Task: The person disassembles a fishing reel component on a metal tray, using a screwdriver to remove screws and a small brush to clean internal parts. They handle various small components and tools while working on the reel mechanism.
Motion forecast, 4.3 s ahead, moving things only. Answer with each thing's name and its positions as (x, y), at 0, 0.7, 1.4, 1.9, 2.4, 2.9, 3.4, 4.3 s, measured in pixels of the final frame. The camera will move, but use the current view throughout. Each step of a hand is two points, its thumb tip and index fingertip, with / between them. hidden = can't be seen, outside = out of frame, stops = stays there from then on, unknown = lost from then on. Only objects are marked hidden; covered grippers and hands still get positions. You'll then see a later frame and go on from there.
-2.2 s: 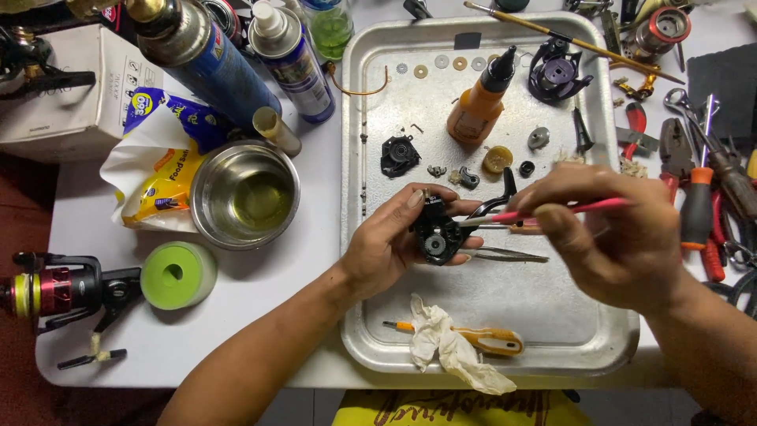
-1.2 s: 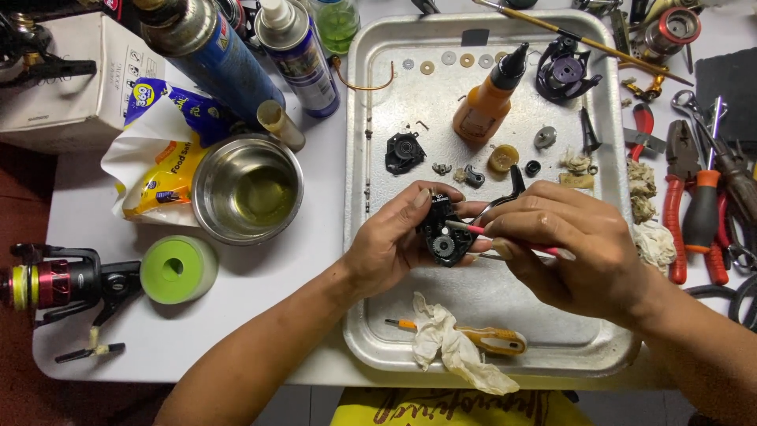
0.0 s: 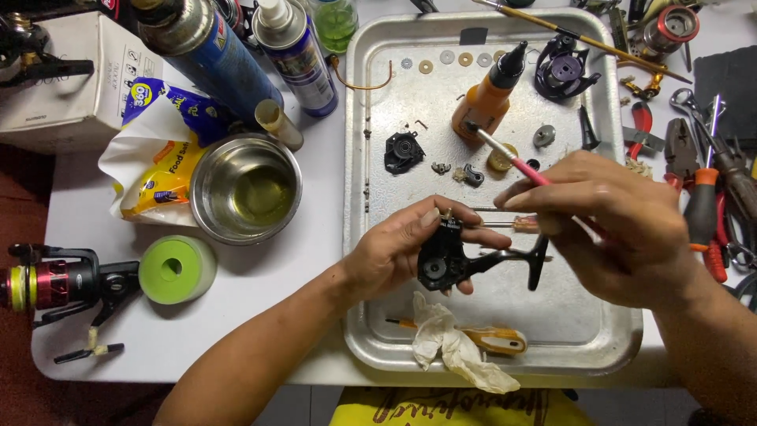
black fishing reel body: (447, 257) (445, 286) (406, 206) (416, 193) (429, 200) (439, 212) stops
small pink-handled brush: (538, 179) (470, 207) (590, 146) (536, 136) (582, 157) (510, 220) (503, 232) (506, 235)
left hand: (438, 219)/(475, 224) (437, 243)/(477, 260) (380, 167)/(395, 170) (385, 176)/(396, 159) (393, 184)/(406, 166) (406, 193)/(419, 177) (411, 197)/(420, 179) (415, 204)/(423, 179)
right hand: (542, 212)/(525, 208) (477, 250)/(463, 239) (570, 156)/(563, 146) (525, 147)/(526, 142) (569, 157)/(562, 146) (499, 226)/(487, 210) (495, 238)/(477, 222) (495, 243)/(478, 226)

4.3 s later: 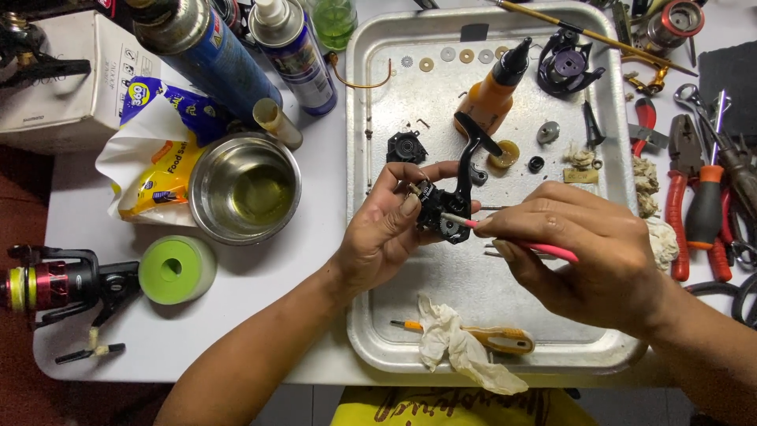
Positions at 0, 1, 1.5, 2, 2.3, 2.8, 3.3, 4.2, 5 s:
black fishing reel body: (445, 213) (447, 235) (413, 196) (419, 199) (420, 199) (421, 200) (433, 205) (435, 217) (433, 216)
small pink-handled brush: (509, 235) (575, 157) (555, 137) (540, 135) (541, 137) (541, 133) (573, 196) (504, 221) (497, 226)
left hand: (416, 203)/(424, 178) (425, 207)/(446, 198) (385, 170)/(399, 159) (391, 173)/(405, 161) (393, 174)/(409, 162) (393, 175)/(409, 163) (404, 181)/(417, 166) (408, 182)/(411, 179) (409, 184)/(408, 184)
right hand: (498, 243)/(480, 227) (584, 171)/(566, 174) (541, 134)/(543, 136) (524, 134)/(526, 138) (526, 136)/(528, 140) (529, 127)/(530, 131) (577, 194)/(560, 186) (500, 225)/(484, 219) (492, 227)/(480, 220)

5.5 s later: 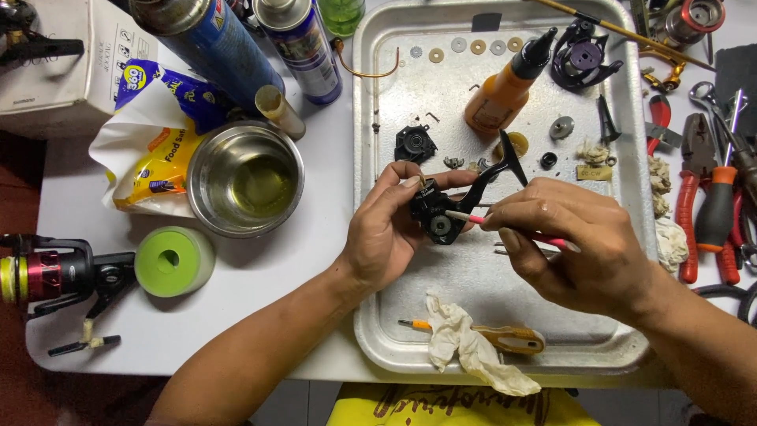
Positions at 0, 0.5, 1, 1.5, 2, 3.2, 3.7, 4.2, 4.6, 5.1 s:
small pink-handled brush: (509, 230) (505, 229) (510, 229) (503, 226) (505, 227) (509, 225) (510, 229) (513, 213) (520, 214) (507, 231)
right hand: (506, 230)/(490, 223) (503, 232)/(485, 222) (506, 230)/(491, 223) (502, 221)/(484, 221) (503, 227)/(484, 221) (512, 228)/(486, 222) (510, 233)/(490, 223) (511, 215)/(496, 210) (516, 219)/(499, 210) (502, 235)/(482, 226)

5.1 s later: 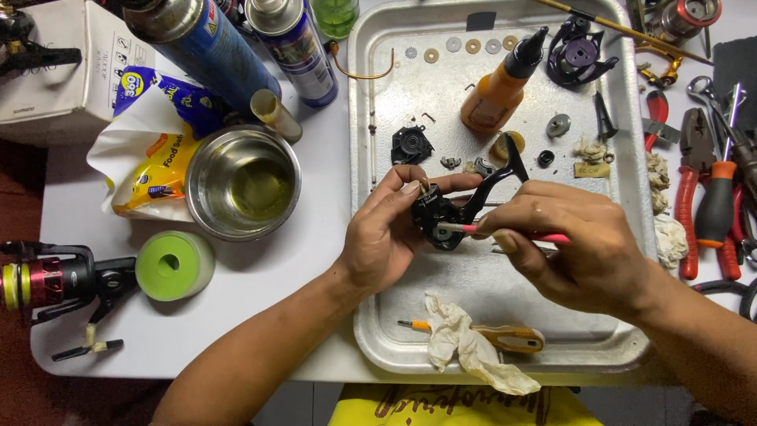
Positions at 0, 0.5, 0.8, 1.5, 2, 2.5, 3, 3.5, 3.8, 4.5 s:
small pink-handled brush: (503, 232) (506, 233) (519, 236) (514, 243) (493, 270) (494, 265) (494, 265) (507, 267) (505, 260) (509, 271)
right hand: (499, 236)/(479, 227) (501, 232)/(487, 229) (511, 231)/(498, 230) (515, 236)/(493, 237) (492, 273)/(473, 258) (496, 269)/(477, 255) (498, 271)/(475, 257) (504, 264)/(485, 258) (502, 260)/(483, 249) (505, 271)/(486, 261)

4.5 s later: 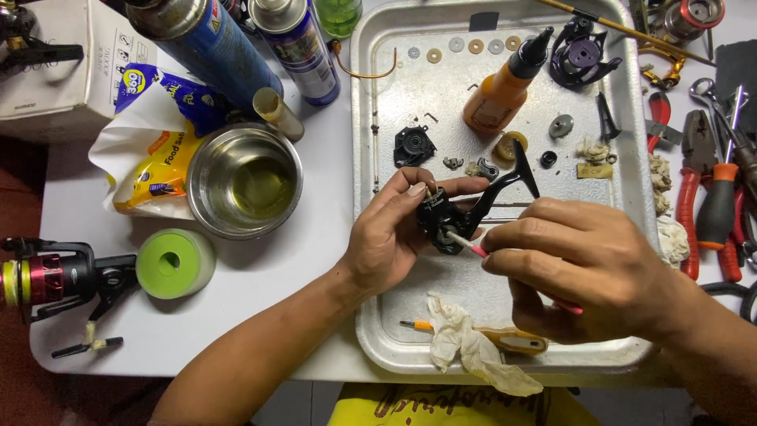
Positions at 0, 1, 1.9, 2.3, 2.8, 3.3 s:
small pink-handled brush: (512, 271) (514, 251) (503, 261) (480, 273) (486, 269) (488, 275)
right hand: (508, 271)/(489, 261) (510, 248)/(499, 243) (497, 269)/(484, 254) (480, 288)/(474, 276) (485, 282)/(485, 278) (490, 303)/(485, 287)

